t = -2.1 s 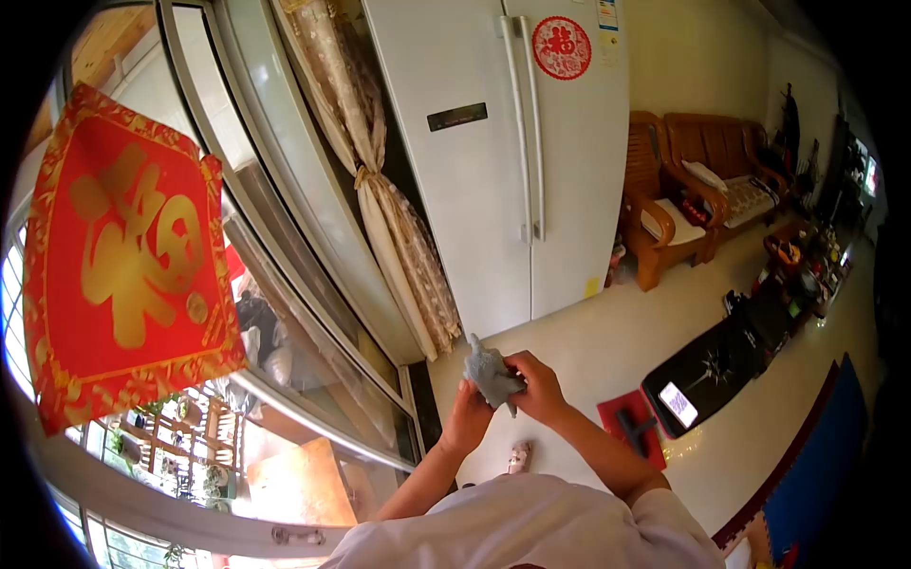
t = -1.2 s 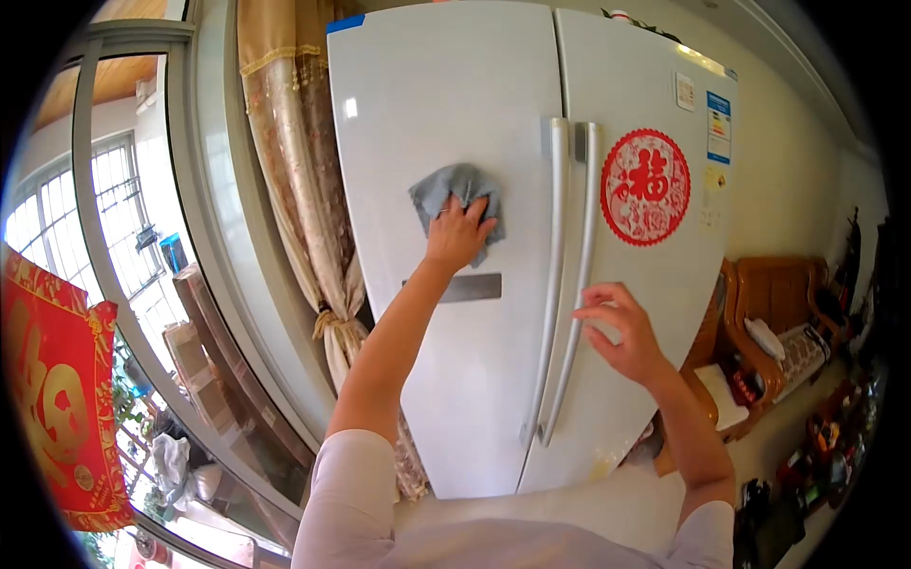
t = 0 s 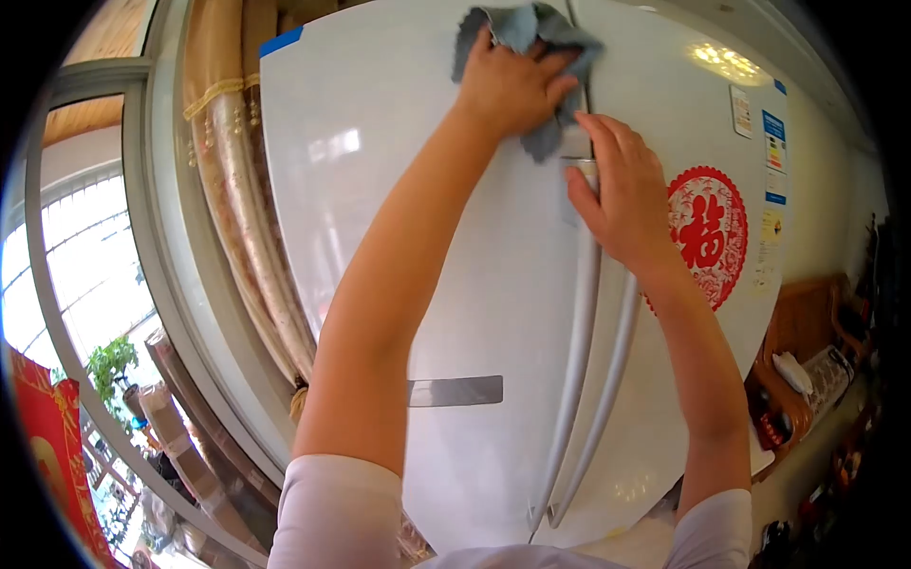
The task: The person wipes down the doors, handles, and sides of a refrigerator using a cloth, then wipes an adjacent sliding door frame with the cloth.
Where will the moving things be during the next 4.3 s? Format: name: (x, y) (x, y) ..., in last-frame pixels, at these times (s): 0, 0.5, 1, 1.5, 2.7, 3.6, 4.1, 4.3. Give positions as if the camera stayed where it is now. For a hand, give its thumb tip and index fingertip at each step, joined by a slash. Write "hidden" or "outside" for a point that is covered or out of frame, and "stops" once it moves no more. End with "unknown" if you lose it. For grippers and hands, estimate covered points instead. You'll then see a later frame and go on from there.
gray-blue cleaning cloth: (527, 60) (289, 158) (427, 166) (518, 97) (669, 332) (649, 25) (619, 108) (697, 81)
left hand: (572, 85)/(565, 54) (330, 153)/(307, 125) (464, 187)/(460, 154) (550, 102)/(542, 85) (667, 359)/(677, 317) (580, 307)/(556, 258) (589, 304)/(560, 257) (591, 304)/(563, 256)
right hand: (573, 170)/(585, 117) (576, 169)/(578, 125) (622, 160)/(609, 123) (674, 211)/(668, 182) (694, 351)/(677, 318) (650, 35)/(653, 13) (623, 141)/(606, 110) (690, 110)/(682, 78)

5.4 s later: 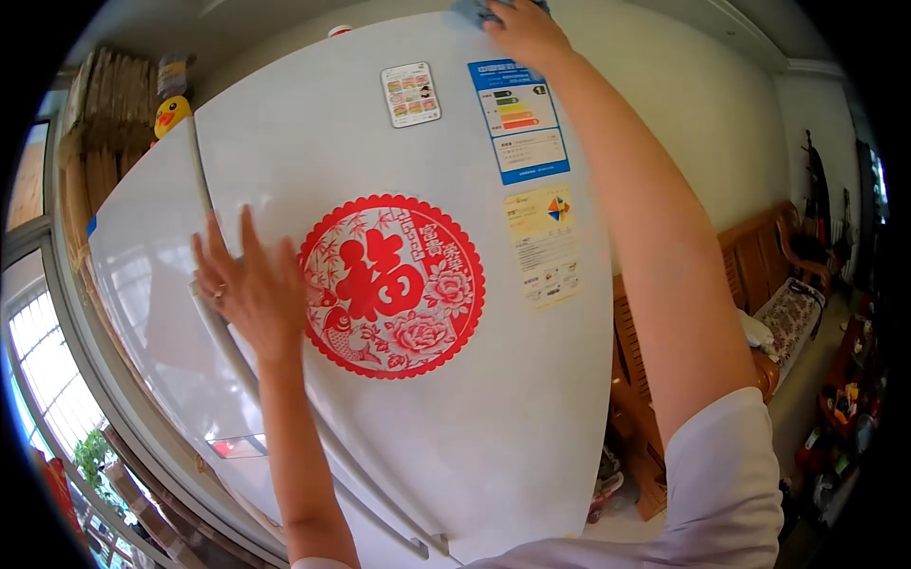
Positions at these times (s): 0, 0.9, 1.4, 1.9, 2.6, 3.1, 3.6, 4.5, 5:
gray-blue cleaning cloth: (491, 9) (486, 165) (301, 254) (231, 320) (312, 349) (461, 388) (507, 337) (538, 441) (463, 372)
left hand: (283, 241)/(251, 207) (277, 330)/(227, 311) (347, 452)/(305, 441) (345, 480)/(309, 466) (339, 500)/(311, 485) (373, 501)/(347, 484) (427, 460)/(405, 438) (458, 442)/(443, 411) (459, 494)/(459, 473)
right hand: (489, 21)/(488, 4) (489, 198)/(472, 166) (318, 279)/(295, 259) (250, 343)/(230, 320) (326, 372)/(307, 351) (469, 407)/(461, 382) (508, 359)/(507, 340) (542, 458)/(534, 452) (463, 396)/(452, 378)

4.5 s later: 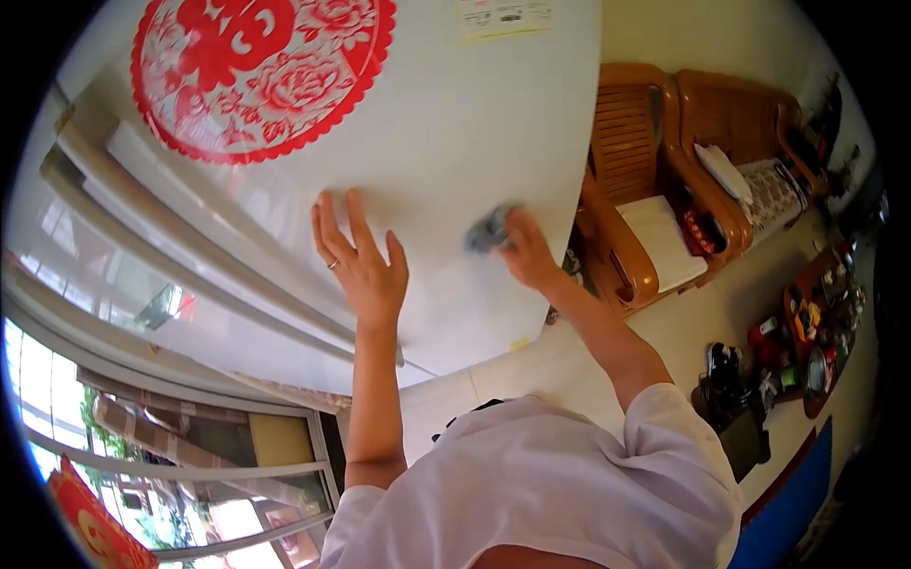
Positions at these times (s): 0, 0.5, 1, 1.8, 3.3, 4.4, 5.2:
gray-blue cleaning cloth: (492, 229) (382, 134) (258, 331) (296, 332) (86, 210) (31, 206) (232, 328)
left hand: (384, 233)/(355, 191) (394, 303)/(388, 276) (254, 350)/(246, 324) (318, 345)/(304, 334) (110, 216)/(90, 210) unknown
right hand: (498, 251)/(488, 242) (385, 169)/(367, 144) (308, 347)/(272, 333) (216, 237)/(202, 202) (137, 226)/(131, 160) (140, 229)/(129, 169) (134, 238)/(116, 190)

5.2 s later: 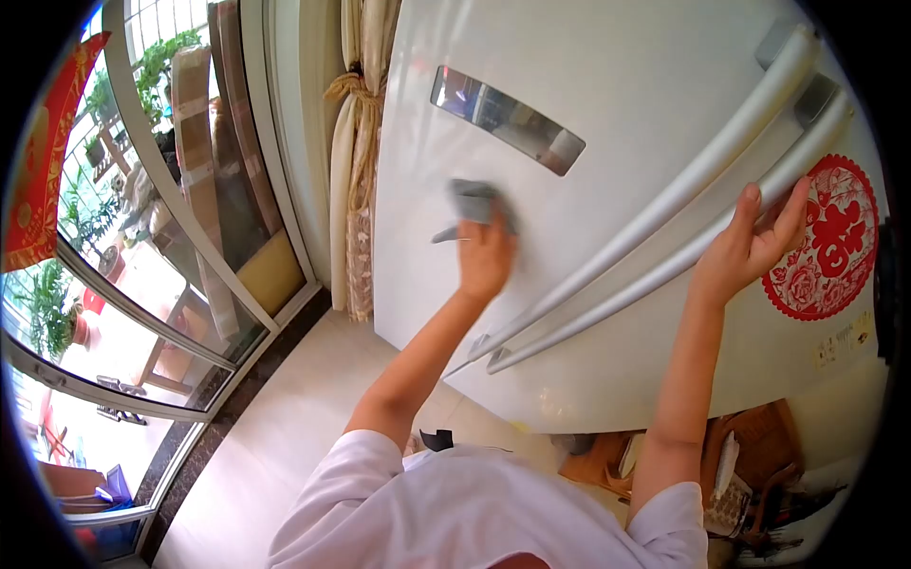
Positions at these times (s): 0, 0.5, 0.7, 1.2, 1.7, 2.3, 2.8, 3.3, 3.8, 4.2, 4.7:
gray-blue cleaning cloth: (480, 209) (446, 193) (461, 245) (461, 315) (473, 268) (571, 270) (595, 356) (771, 237) (618, 290) (608, 321) (564, 348)
left hand: (509, 237)/(494, 200) (485, 213)/(455, 186) (494, 268)/(469, 240) (467, 299)/(452, 305) (490, 282)/(479, 259) (582, 289)/(608, 271) (577, 385)/(595, 379) (549, 315)/(542, 284) (550, 319)/(538, 286) (540, 313)/(540, 286) (536, 312)/(540, 286)
right hand: (757, 181)/(803, 174) (689, 213)/(725, 190) (685, 215)/(716, 192) (680, 213)/(700, 190) (683, 224)/(700, 195) (682, 279)/(708, 260) (613, 371)/(599, 346) (773, 239)/(794, 218) (603, 309)/(598, 289) (601, 337)/(588, 320) (560, 359)/(548, 346)

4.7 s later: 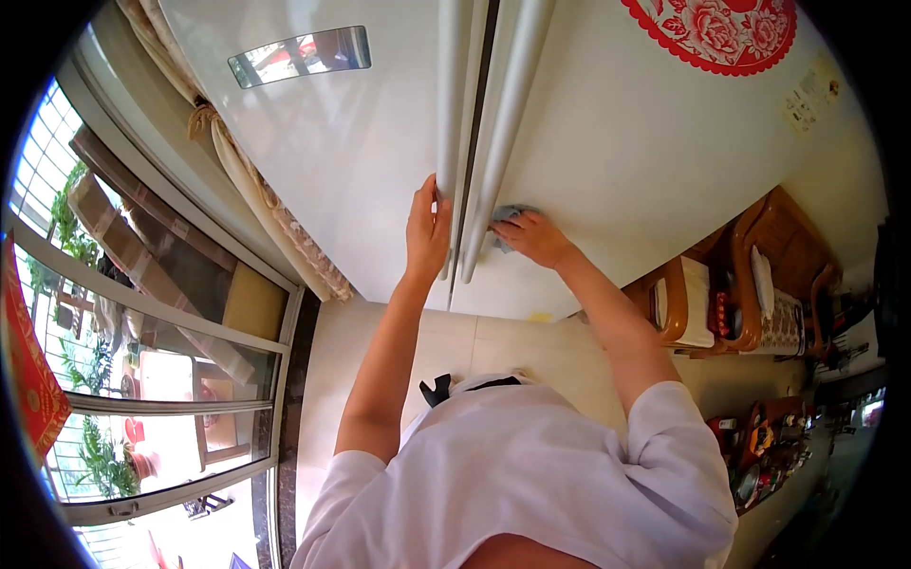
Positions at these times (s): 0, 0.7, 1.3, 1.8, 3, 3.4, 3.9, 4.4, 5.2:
gray-blue cleaning cloth: (512, 223) (506, 171) (475, 256) (423, 201) (486, 250) (646, 219) (804, 153) (829, 105) hidden
left hand: (444, 200)/(437, 175) (438, 201)/(436, 178) (454, 258)/(458, 252) (427, 194)/(428, 179) (494, 246)/(480, 236) (634, 212)/(615, 178) (703, 208)/(717, 176) (707, 203)/(718, 165) (733, 205)/(751, 175)
right hand: (514, 236)/(495, 228) (504, 181)/(480, 168) (482, 259)/(474, 238) (474, 209)/(480, 198) (504, 223)/(511, 203) (653, 239)/(667, 221) (801, 159)/(811, 146) unknown

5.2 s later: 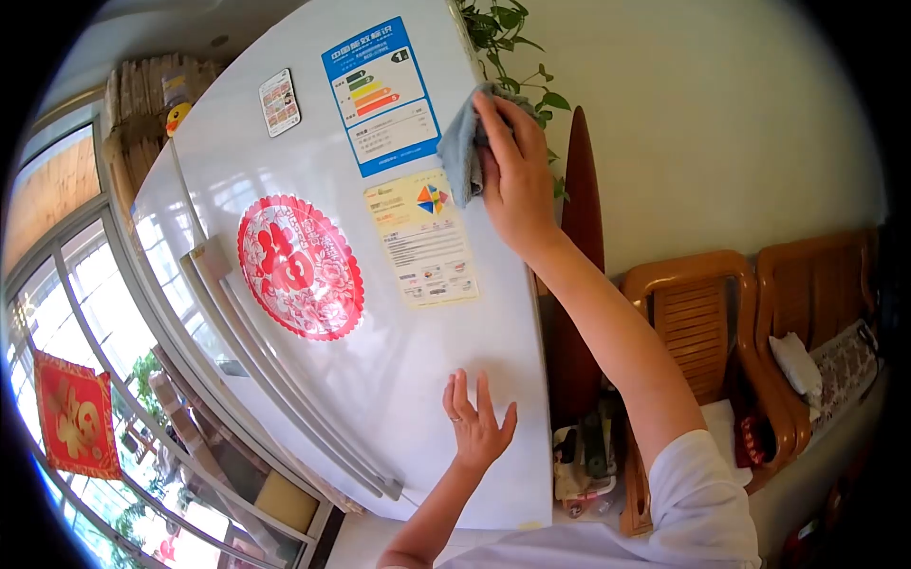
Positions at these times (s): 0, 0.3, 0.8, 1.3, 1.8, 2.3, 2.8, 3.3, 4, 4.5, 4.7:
gray-blue cleaning cloth: (477, 142) (425, 25) (503, 184) (510, 181) (490, 159) (520, 299) (544, 414) (544, 430) (550, 391) (543, 367) (548, 454)
left hand: (509, 403)/(479, 373) (542, 372)/(516, 343) (541, 373)/(511, 347) (540, 374)/(508, 348) (539, 375)/(507, 349) (505, 390)/(486, 364) (521, 388)/(503, 368) (518, 405)/(501, 376) (540, 399)/(504, 371) stops
right hand: (484, 149)/(481, 100) (437, 25)/outside (497, 210)/(510, 147) (500, 187)/(495, 154) (474, 184)/(487, 132) (503, 331)/(525, 263) (528, 430)/(544, 389) (529, 441)/(548, 402) (543, 383)/(544, 365) (533, 371)/(534, 355) (537, 452)/(540, 442)

